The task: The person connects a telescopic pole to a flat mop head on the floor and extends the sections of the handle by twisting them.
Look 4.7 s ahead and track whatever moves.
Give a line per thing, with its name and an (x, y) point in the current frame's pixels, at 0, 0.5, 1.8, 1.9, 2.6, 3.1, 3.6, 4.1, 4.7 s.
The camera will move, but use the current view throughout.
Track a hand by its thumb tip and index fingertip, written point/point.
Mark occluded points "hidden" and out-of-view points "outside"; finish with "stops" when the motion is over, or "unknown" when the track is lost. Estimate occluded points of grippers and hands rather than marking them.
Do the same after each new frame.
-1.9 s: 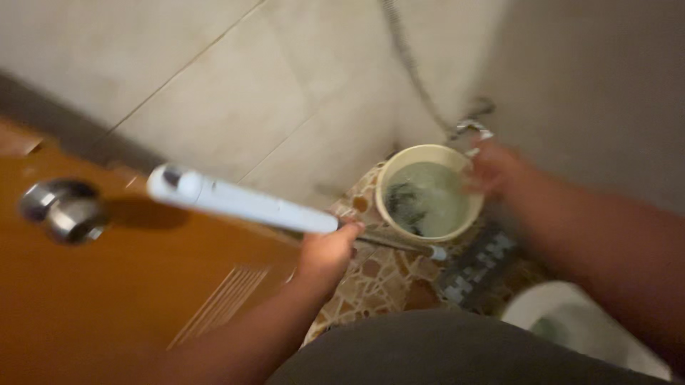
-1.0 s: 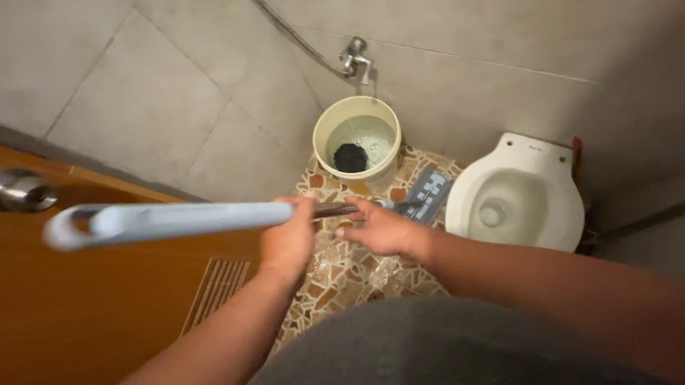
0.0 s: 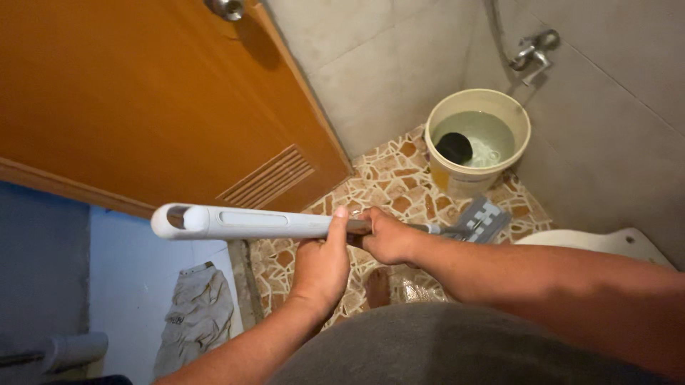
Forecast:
flat mop with light blue handle: (356, 227) (333, 195) (412, 150) (410, 151) (414, 149) (466, 164) (461, 170) (476, 170) (461, 169)
orange wooden door with metal knob: (182, 107) (182, 107) (182, 107) (182, 107) (146, 74) (169, 93) (169, 93) (239, 129) (222, 155)
left hand: (341, 210)/(341, 227) (324, 186)/(329, 201) (315, 170)/(316, 152) (307, 155)/(306, 136) (256, 49)/(225, 28) (267, 55)/(255, 52) (262, 71)/(234, 76) (232, 38)/(205, 26) (205, 89)/(182, 78)
right hand: (348, 240)/(360, 222) (333, 206)/(326, 200) (383, 148)/(392, 155) (384, 147)/(392, 156) (386, 147)/(392, 156) (433, 155)/(431, 162) (431, 164)/(435, 172) (441, 168)/(445, 178) (428, 172)/(432, 179)

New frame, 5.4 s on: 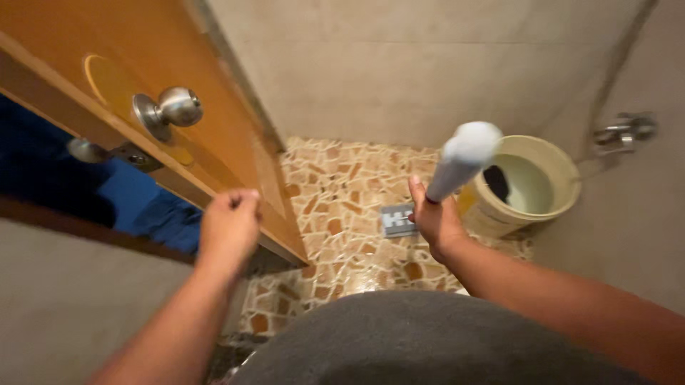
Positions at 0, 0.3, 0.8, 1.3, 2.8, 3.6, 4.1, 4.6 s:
flat mop with light blue handle: (433, 197) (389, 185) (369, 189) (319, 193) (294, 155) (297, 168) (291, 178) (311, 164)
orange wooden door with metal knob: (187, 134) (176, 115) (172, 122) (128, 131) stops
left hand: (251, 196)/(253, 205) (181, 157)/(173, 165) (156, 151)/(145, 163) (291, 176)/(304, 183) (272, 192)/(271, 186) (263, 195)/(274, 192) (257, 194)/(274, 190) (271, 178)/(284, 175)
right hand: (413, 180)/(414, 193) (368, 171)/(373, 177) (340, 185)/(352, 190) (329, 201)/(333, 182) (296, 180)/(298, 151) (300, 189)/(304, 168) (296, 192)/(299, 174) (312, 180)/(319, 165)

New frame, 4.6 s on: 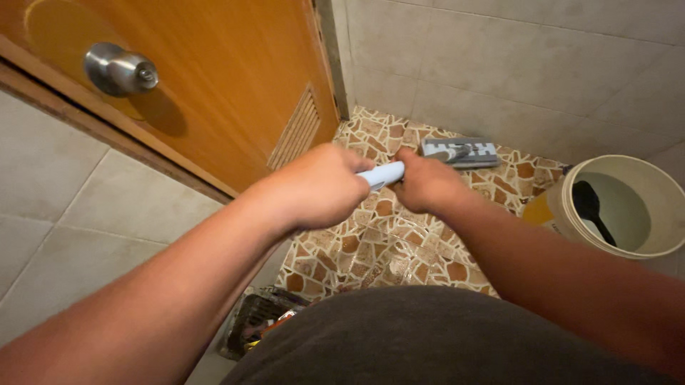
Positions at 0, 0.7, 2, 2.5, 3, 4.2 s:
flat mop with light blue handle: (401, 169) (433, 169) (470, 232) (472, 241) (455, 237) (450, 207)
left hand: (365, 184)/(374, 180) (411, 195)/(407, 189) (468, 266)/(459, 258) (468, 275)/(458, 265) (437, 281)/(438, 268) (435, 240)/(439, 235)
right hand: (391, 184)/(400, 167) (414, 188)/(428, 165) (446, 261)/(453, 216) (441, 268)/(458, 224) (425, 269)/(446, 220) (429, 240)/(442, 193)

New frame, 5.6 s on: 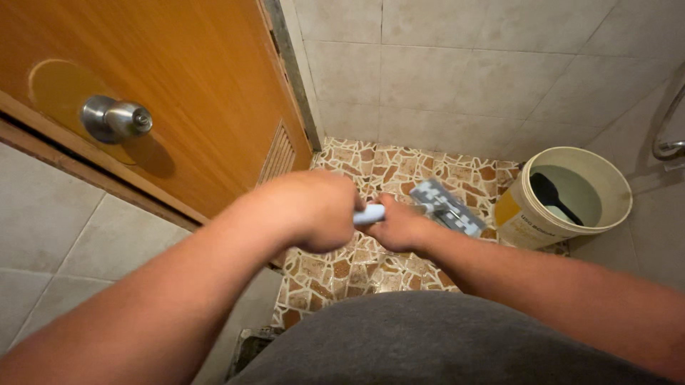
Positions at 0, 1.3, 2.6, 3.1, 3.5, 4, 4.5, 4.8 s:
flat mop with light blue handle: (383, 213) (343, 209) (307, 203) (328, 195) (347, 174) (369, 169) (375, 186) (381, 195)
left hand: (337, 229)/(351, 228) (320, 242)/(314, 236) (263, 241)/(273, 235) (286, 236)/(295, 224) (315, 228)/(320, 206) (330, 211)/(339, 198) (343, 218)/(346, 212) (350, 230)/(357, 226)
right hand: (361, 230)/(375, 211) (328, 239)/(343, 200) (292, 235)/(309, 199) (318, 228)/(332, 187) (331, 222)/(336, 181) (353, 206)/(355, 173) (360, 213)/(367, 177) (368, 220)/(375, 191)

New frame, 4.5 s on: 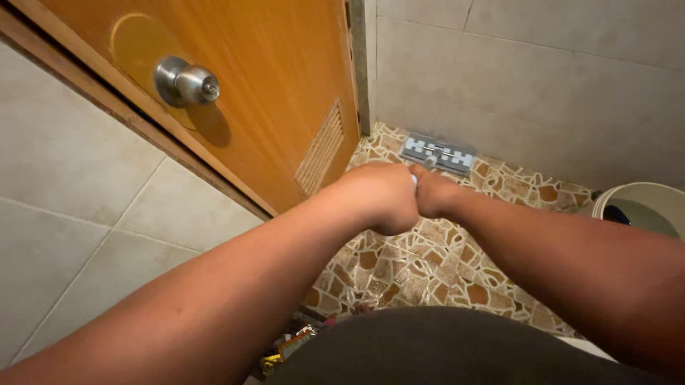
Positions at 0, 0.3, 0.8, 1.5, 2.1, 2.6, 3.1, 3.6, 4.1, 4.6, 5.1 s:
flat mop with light blue handle: (416, 179) (421, 188) (431, 194) (430, 201) (395, 213) (477, 260) (443, 227) (471, 199) (504, 180) (534, 132) (483, 92)
left hand: (392, 214)/(391, 207) (398, 226)/(401, 221) (406, 237)/(408, 228) (402, 230)/(399, 226) (333, 225)/(364, 213) (437, 265)/(452, 261) (391, 228)/(405, 232) (428, 211)/(425, 210) (461, 172)/(463, 161) (487, 128)/(486, 128) (440, 74)/(442, 71)
right hand: (392, 205)/(400, 168) (400, 213)/(407, 182) (411, 223)/(418, 188) (407, 221)/(415, 196) (365, 225)/(387, 212) (446, 267)/(466, 255) (417, 238)/(430, 233) (415, 206)/(432, 191) (437, 178)/(448, 182) (482, 128)/(495, 135) (453, 110)/(477, 113)

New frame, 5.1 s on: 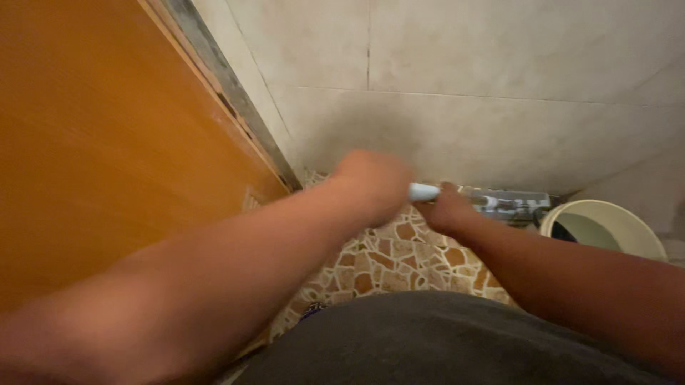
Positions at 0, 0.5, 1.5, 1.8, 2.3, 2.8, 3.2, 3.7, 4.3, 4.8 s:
flat mop with light blue handle: (439, 194) (404, 195) (426, 188) (423, 203) (302, 212) (361, 201) (352, 206) (394, 218) (401, 225) (382, 229)
left hand: (384, 209)/(386, 199) (348, 210)/(351, 202) (375, 204)/(379, 194) (371, 229)/(372, 215) (203, 217)/(232, 211) (285, 206)/(297, 203) (288, 214)/(273, 222) (343, 209)/(326, 228) (350, 210)/(338, 229) (323, 203)/(312, 224)
right hand: (411, 202)/(439, 194) (381, 203)/(409, 189) (408, 200)/(431, 182) (406, 214)/(430, 196) (293, 223)/(310, 218) (353, 211)/(375, 195) (343, 215)/(364, 198) (375, 228)/(390, 214) (385, 233)/(399, 223) (369, 237)/(383, 232)

